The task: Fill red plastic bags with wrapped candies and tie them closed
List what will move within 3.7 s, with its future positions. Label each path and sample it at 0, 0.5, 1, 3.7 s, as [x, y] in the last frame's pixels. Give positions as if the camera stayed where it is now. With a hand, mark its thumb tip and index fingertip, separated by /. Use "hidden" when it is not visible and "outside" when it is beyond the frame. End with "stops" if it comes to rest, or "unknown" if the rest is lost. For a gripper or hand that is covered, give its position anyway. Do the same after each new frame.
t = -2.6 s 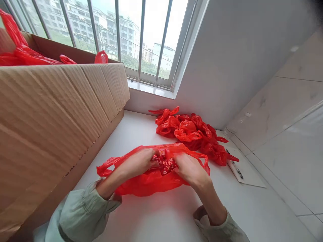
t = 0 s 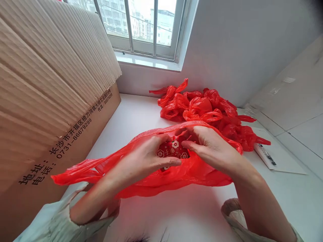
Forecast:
dark red candy packet with white flowers: [173, 151] [172, 155] [172, 149] [183, 161]
left hand: [181, 159]/[173, 156] [184, 162]/[177, 156] [180, 168]/[180, 150] [171, 153]/[168, 156]
right hand: [185, 141]/[179, 142] [184, 140]/[176, 139] [182, 143]/[176, 139] [196, 137]/[178, 134]

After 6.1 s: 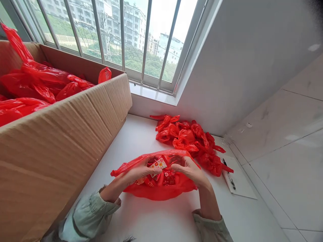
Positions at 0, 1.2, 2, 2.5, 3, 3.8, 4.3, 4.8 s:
white candy packet with colorful flowers: [158, 165] [160, 169] [159, 171] [160, 171] [161, 168] [160, 169] [164, 167] [167, 162]
right hand: [169, 166]/[167, 162] [169, 167]/[170, 172] [168, 163]/[170, 168] [168, 162]/[169, 167] [168, 161]/[170, 166] [168, 161]/[170, 167] [172, 159]/[173, 165] [174, 155]/[170, 159]

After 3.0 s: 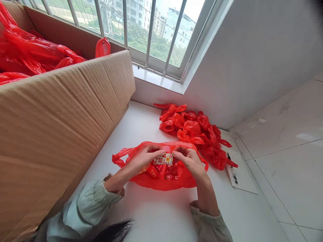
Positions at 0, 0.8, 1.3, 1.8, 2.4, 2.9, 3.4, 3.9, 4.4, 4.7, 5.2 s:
white candy packet with colorful flowers: [164, 159] [163, 160] [166, 157] [170, 153] [169, 151] [170, 152] [168, 154] [167, 157] [168, 159] [169, 159] [170, 154]
right hand: [172, 152]/[173, 157] [172, 153]/[173, 158] [176, 150]/[176, 156] [178, 146]/[174, 150] [177, 153]/[181, 158] [179, 154]/[183, 150] [176, 150]/[176, 156] [174, 151]/[180, 160] [173, 148]/[180, 160] [173, 149]/[179, 159] [175, 146]/[180, 158]

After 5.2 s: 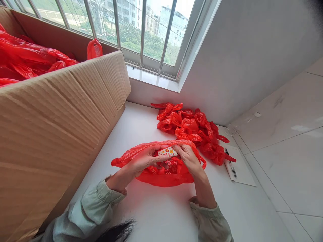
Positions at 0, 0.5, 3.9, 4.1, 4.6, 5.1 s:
pink-red candy packet with white dots: hidden hidden [165, 157] [164, 158] [160, 151] [165, 157]
left hand: [171, 154]/[174, 154] [171, 151]/[176, 153] [168, 164]/[166, 163] [167, 163]/[164, 162] [165, 153]/[164, 151] [166, 154]/[168, 152]
right hand: [172, 144]/[178, 155] [172, 145]/[178, 155] [177, 154]/[171, 151] [178, 155]/[172, 149] [181, 153]/[170, 152] [170, 150]/[164, 151]

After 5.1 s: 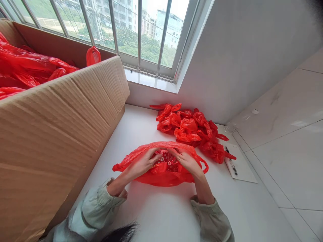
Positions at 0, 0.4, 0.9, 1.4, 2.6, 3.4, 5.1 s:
red plastic bag: [163, 168] [163, 168] [163, 168] [163, 168] [164, 167] [170, 168] [170, 161]
dark red candy packet with white flowers: [173, 165] [173, 165] [173, 165] [173, 165] [173, 165] [171, 173] [184, 167]
pink-red candy packet with white dots: [166, 157] [165, 155] [166, 156] [168, 155] [167, 155] [164, 165] [169, 160]
left hand: [166, 154]/[168, 152] [165, 150]/[166, 150] [167, 152]/[165, 150] [164, 147]/[164, 149] unknown
right hand: [169, 150]/[164, 152] [170, 149]/[166, 149] [168, 154]/[165, 153] [170, 153]/[169, 152] [170, 159]/[164, 155] [194, 159]/[189, 152] [225, 152]/[223, 141]

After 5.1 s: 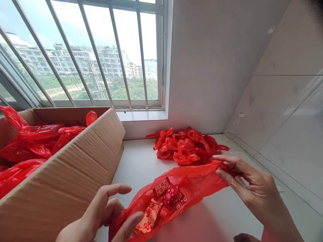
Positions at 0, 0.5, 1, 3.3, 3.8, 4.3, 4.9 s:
red plastic bag: [169, 197] [178, 199] [187, 201] [187, 220] [184, 217] [181, 223] [178, 224]

